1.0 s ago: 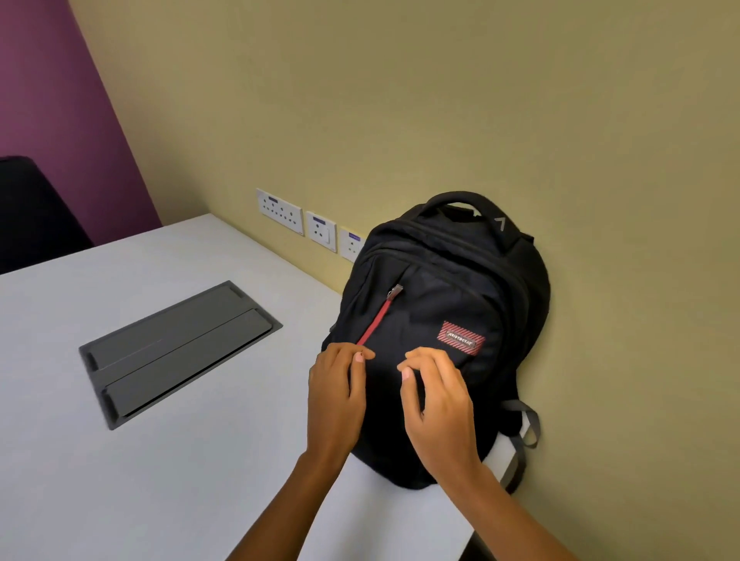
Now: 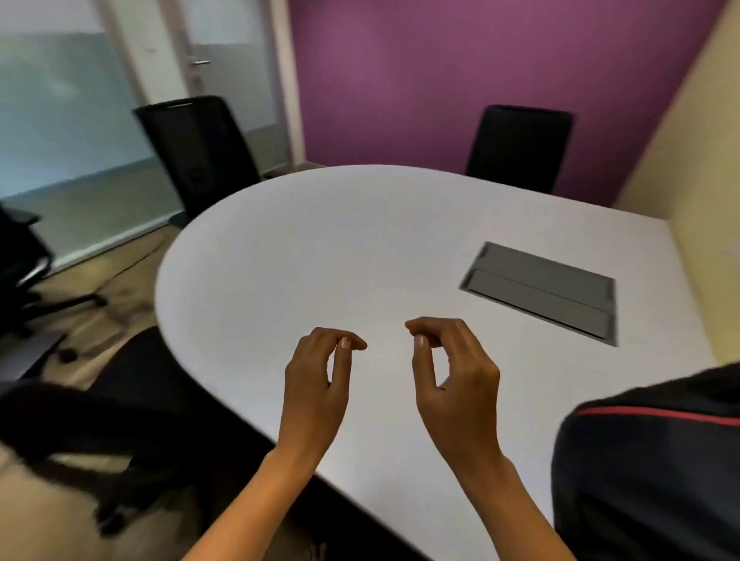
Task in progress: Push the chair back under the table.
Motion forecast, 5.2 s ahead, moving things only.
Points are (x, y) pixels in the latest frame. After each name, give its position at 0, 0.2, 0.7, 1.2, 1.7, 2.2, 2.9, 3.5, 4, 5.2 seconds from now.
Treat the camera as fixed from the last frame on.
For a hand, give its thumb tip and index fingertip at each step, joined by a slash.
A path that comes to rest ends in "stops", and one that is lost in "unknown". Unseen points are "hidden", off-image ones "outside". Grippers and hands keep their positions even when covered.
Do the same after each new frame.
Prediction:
black office chair: (121, 428) (121, 428) (121, 428) outside outside outside outside outside outside outside
left hand: (338, 339)/(359, 345) (240, 369)/(264, 370) outside outside outside outside outside outside outside outside
right hand: (414, 340)/(406, 328) (317, 367)/(309, 353) outside outside outside outside outside outside outside outside

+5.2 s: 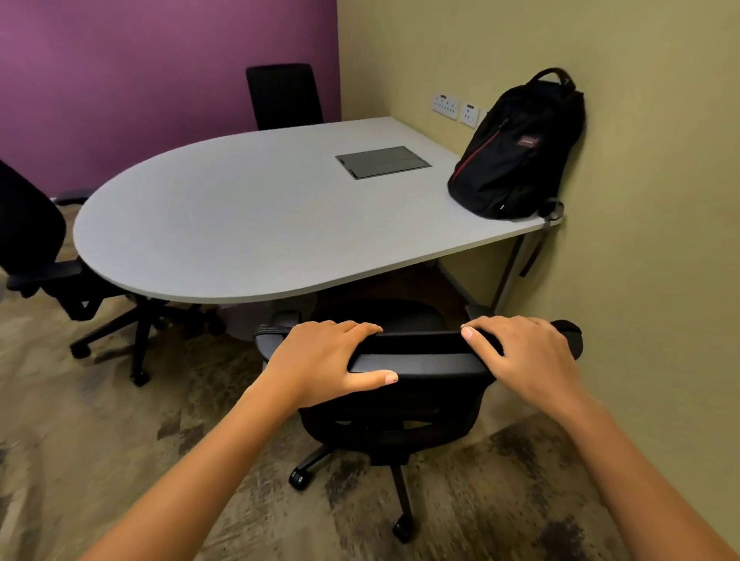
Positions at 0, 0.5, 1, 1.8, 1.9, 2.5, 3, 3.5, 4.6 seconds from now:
black office chair: (399, 405) (455, 348) (482, 309) (530, 259) (544, 256) (574, 243) (557, 236) (536, 224) (532, 228)
left hand: (397, 373)/(393, 313) (473, 306)/(454, 268) (510, 262)/(485, 238) (565, 220)/(527, 207) (573, 217)/(533, 203) (579, 212)/(539, 198) (561, 201)/(523, 193) (549, 186)/(514, 182) (525, 165)/(493, 163)
right hand: (470, 325)/(461, 328) (526, 268)/(515, 275) (551, 230)/(538, 243) (575, 193)/(563, 206) (579, 191)/(565, 204) (592, 178)/(580, 195) (572, 171)/(562, 186) (554, 162)/(545, 175) (554, 162)/(547, 176)

